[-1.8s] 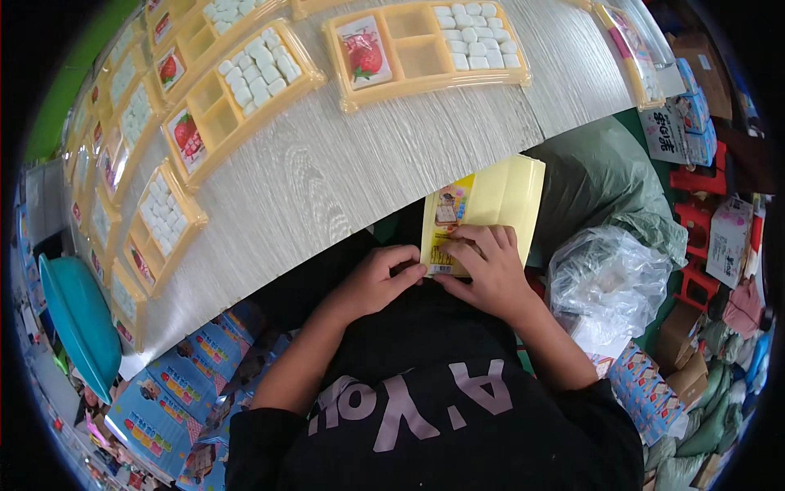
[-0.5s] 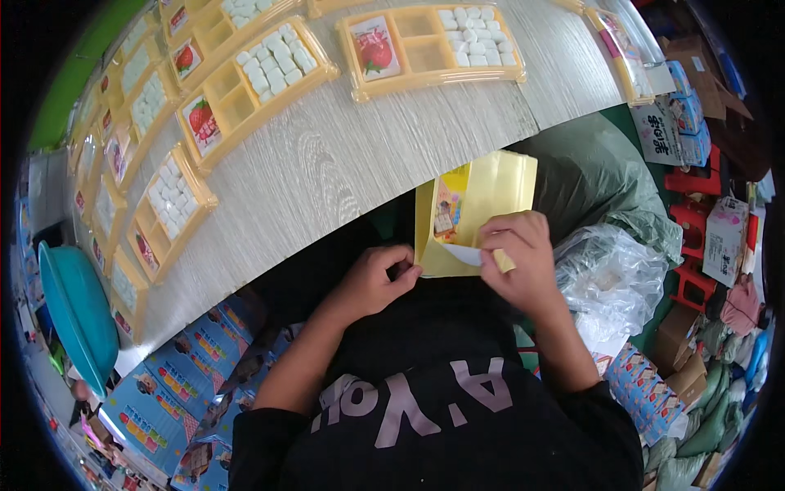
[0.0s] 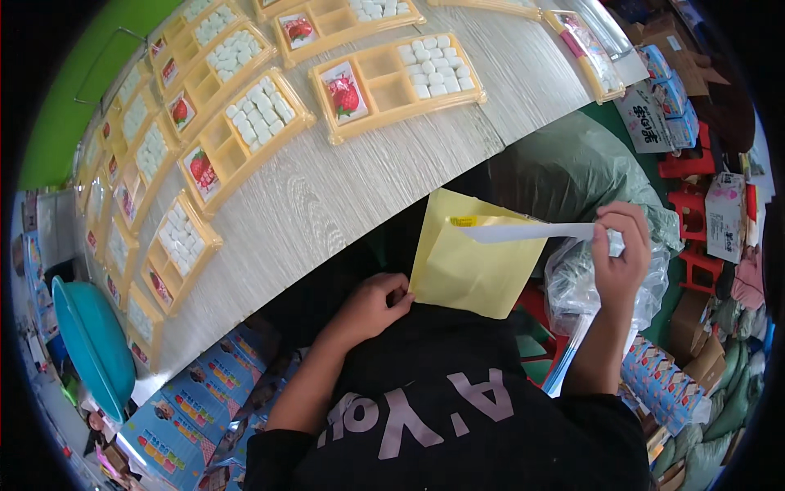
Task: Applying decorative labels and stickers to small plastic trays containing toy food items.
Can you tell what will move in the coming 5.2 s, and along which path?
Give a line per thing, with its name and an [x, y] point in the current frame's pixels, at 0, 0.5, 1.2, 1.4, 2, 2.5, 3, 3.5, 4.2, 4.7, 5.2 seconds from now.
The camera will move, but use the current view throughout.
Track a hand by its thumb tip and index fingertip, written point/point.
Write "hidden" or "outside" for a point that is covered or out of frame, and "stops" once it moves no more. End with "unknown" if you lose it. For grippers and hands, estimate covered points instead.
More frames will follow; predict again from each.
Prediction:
yellow label strip: [534, 230] [566, 220] [394, 328] [380, 273] [359, 103] [346, 99] [404, 115] [417, 131] [409, 122] stops
left hand: [411, 299]/[401, 298] [408, 305]/[393, 298] [410, 317]/[427, 292] [404, 262]/[426, 220] [306, 33]/[313, 12] [293, 50]/[292, 29] [349, 59]/[354, 27] [368, 73]/[353, 60] [360, 68]/[350, 58] [363, 64]/[352, 52] [367, 65]/[358, 55]
right hand: [596, 228]/[602, 224] [617, 277]/[625, 275] [452, 384]/[440, 371] [439, 343]/[434, 356] [428, 202]/[433, 166] [432, 175]/[445, 160] [495, 206]/[505, 197] [470, 219]/[468, 220] [466, 218]/[461, 206] [469, 213]/[464, 198] [463, 211]/[457, 197]

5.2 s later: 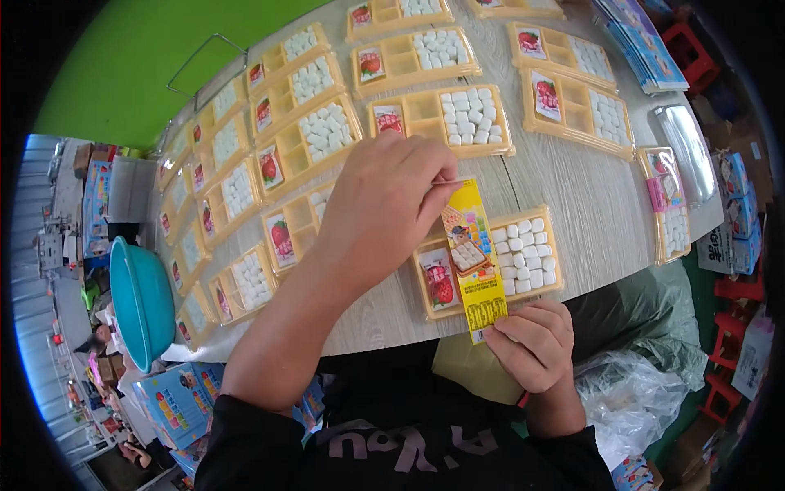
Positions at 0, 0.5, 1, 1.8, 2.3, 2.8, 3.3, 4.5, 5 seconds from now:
yellow label strip: [471, 254] [474, 249] [477, 252] [486, 255] [485, 249] [489, 259] [492, 248] [377, 290] [289, 270]
yellow tray of toy marshmallows: [487, 263] [487, 263] [487, 263] [487, 263] [487, 263] [495, 271] [500, 274] [391, 314] [308, 281]
left hand: [449, 187]/[441, 179] [455, 193]/[450, 184] [460, 193]/[457, 187] [475, 193]/[470, 186] [479, 189]/[475, 179] [486, 201]/[483, 183] [477, 200]/[477, 154] [357, 282]/[352, 208] [267, 263]/[237, 232]
right hand: [491, 339]/[488, 332] [490, 331]/[487, 326] [496, 333]/[486, 325] [495, 328]/[488, 320] [485, 335]/[483, 326] [535, 309]/[535, 267] [536, 311]/[549, 282] [431, 224]/[430, 184] [292, 214]/[281, 203]

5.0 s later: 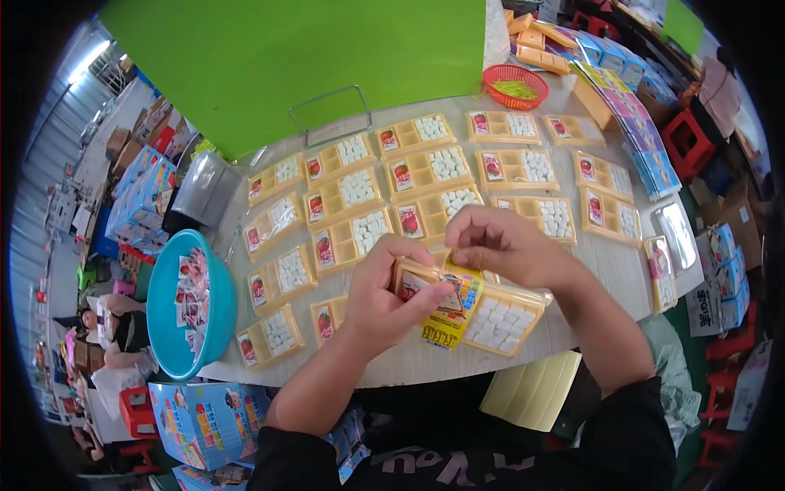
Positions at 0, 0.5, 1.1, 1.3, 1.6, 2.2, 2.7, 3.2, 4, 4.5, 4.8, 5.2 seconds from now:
yellow label strip: [455, 298] [456, 295] [463, 282] [460, 276] [426, 246] [418, 229] [437, 239] [450, 254] [507, 320] [665, 262] stops
pale yellow sticker backing sheets: [531, 390] [531, 390] [531, 390] [531, 390] [531, 390] [531, 390] [531, 390] [531, 390] [531, 390] [531, 390] [531, 388] [579, 399]
yellow tray of toy marshmallows: [470, 307] [470, 300] [481, 280] [480, 267] [445, 245] [433, 226] [454, 233] [471, 254] [519, 330] [668, 273] [665, 279] [665, 279]
left hand: [447, 289]/[425, 261] [449, 284]/[422, 260] [454, 263]/[431, 247] [444, 251]/[419, 239] [397, 214]/[387, 213] [381, 209]/[374, 204] [410, 220]/[414, 224] [430, 229]/[429, 231] [458, 289]/[465, 263] [504, 382]/[499, 358] [504, 384]/[497, 358] [520, 391]/[523, 356]
right hand: [456, 260]/[451, 251] [453, 302]/[443, 290] [461, 282]/[443, 268] [458, 291]/[440, 272] [459, 287]/[448, 275] [445, 274]/[435, 259] [460, 266]/[451, 250] [456, 263]/[453, 231] [520, 361]/[542, 323] [660, 283]/[679, 274] [648, 327]/[663, 319] [602, 407]/[617, 385]

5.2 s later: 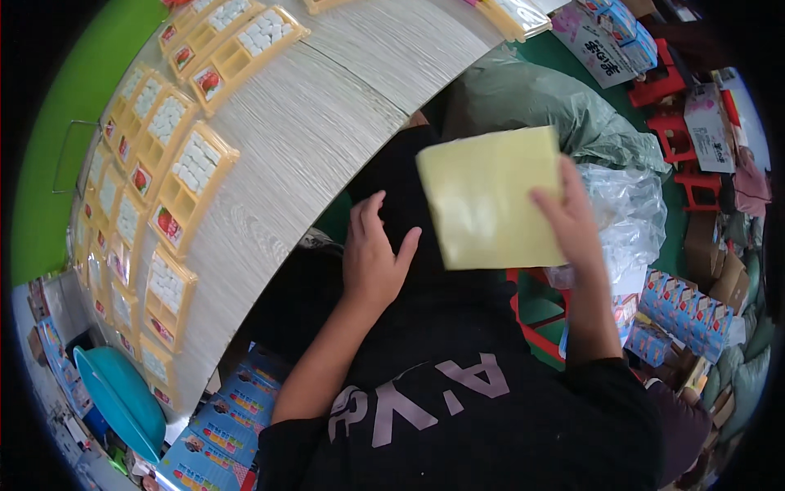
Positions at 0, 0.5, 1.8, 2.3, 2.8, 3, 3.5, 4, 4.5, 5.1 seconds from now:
pale yellow sticker backing sheets: [495, 199] [457, 200] [427, 227] [429, 222] [430, 231] stops
purple label strip: hidden [416, 197] [402, 235] [403, 232] [435, 200] [504, 144] [504, 234] [534, 238] [566, 183] [527, 172]
yellow tray of toy marshmallows: [245, 54] [245, 54] [245, 54] [245, 54] [245, 54] [245, 54] [245, 54] [264, 61] [310, 115] [316, 99]
left hand: [412, 232]/[382, 194] [395, 224]/[393, 205] [387, 212]/[384, 219] [383, 219]/[391, 219] [401, 251]/[401, 256] [397, 247]/[396, 261] [306, 285]/[302, 277] [276, 94]/[266, 55] [308, 147]/[305, 105] [348, 162]/[382, 116]
right hand: [530, 194]/[533, 157] [401, 253]/[402, 230] [418, 301]/[409, 282] [428, 253]/[427, 247] [486, 161]/[478, 167] [577, 126]/[561, 126] [584, 184]/[565, 187] [575, 180]/[556, 187] [617, 213]/[579, 134] [547, 178]/[565, 165]

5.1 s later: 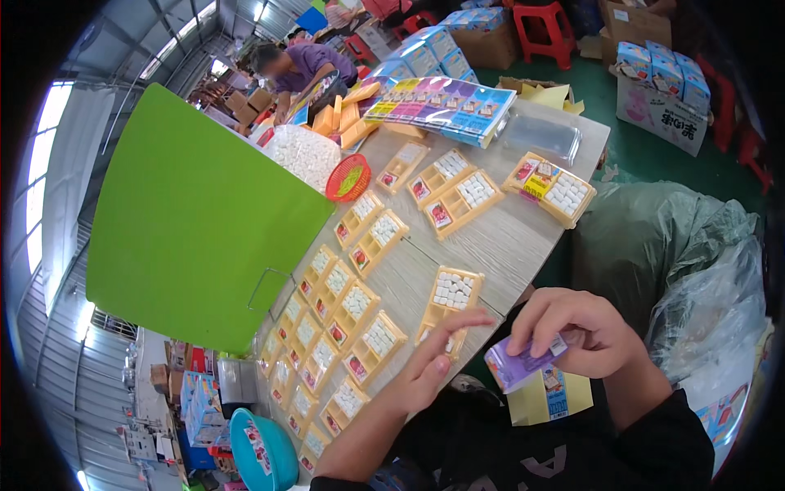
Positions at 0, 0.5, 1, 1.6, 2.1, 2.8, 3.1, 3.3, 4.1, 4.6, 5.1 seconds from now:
purple label strip: [525, 360] [489, 334] [450, 317] [444, 325] [443, 327] [464, 333] [471, 337] [480, 336] [463, 320] [464, 315] [488, 347]
yellow tray of toy marshmallows: [448, 309] [448, 309] [448, 309] [448, 309] [448, 309] [448, 309] [448, 309] [448, 309] [475, 321] [466, 326] [497, 364]
left hand: [455, 356]/[478, 324] [441, 342]/[440, 307] [402, 298]/[397, 284] [399, 310]/[398, 302] [399, 314]/[401, 304] [424, 320]/[424, 303] [434, 316]/[431, 305] [441, 312]/[438, 305] [433, 301]/[423, 285] [455, 313]/[434, 287] [480, 348]/[471, 317]
right hand: [552, 355]/[535, 355] [548, 325]/[539, 325] [507, 335]/[501, 331] [502, 338]/[487, 337] [496, 342]/[490, 337] [522, 349]/[508, 344] [519, 363]/[509, 357] [519, 367]/[511, 345] [514, 325]/[493, 300] [498, 352]/[482, 320] [518, 295]/[517, 267]

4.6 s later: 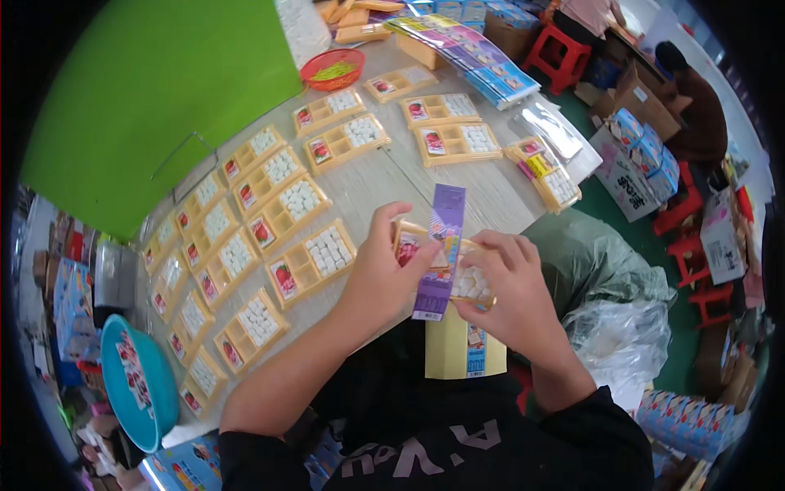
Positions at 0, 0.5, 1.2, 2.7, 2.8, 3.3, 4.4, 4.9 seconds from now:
purple label strip: [440, 252] [459, 294] [444, 317] [432, 259] [435, 253] [423, 261] [453, 292] [459, 307]
yellow tray of toy marshmallows: [446, 264] [464, 315] [456, 324] [446, 250] [440, 235] [437, 247] [466, 283] [468, 305]
left hand: [430, 247]/[408, 212] [448, 293]/[442, 257] [436, 299]/[429, 264] [407, 238]/[395, 233] [405, 239]/[388, 233] [391, 244]/[388, 220] [435, 269]/[441, 262] [438, 283]/[439, 261]
right hand: [463, 302]/[466, 263] [506, 251]/[511, 224] [454, 302]/[437, 283] [459, 313]/[441, 310] [466, 329]/[440, 315] [452, 307]/[446, 317] [501, 298]/[500, 273] [471, 334]/[475, 284]

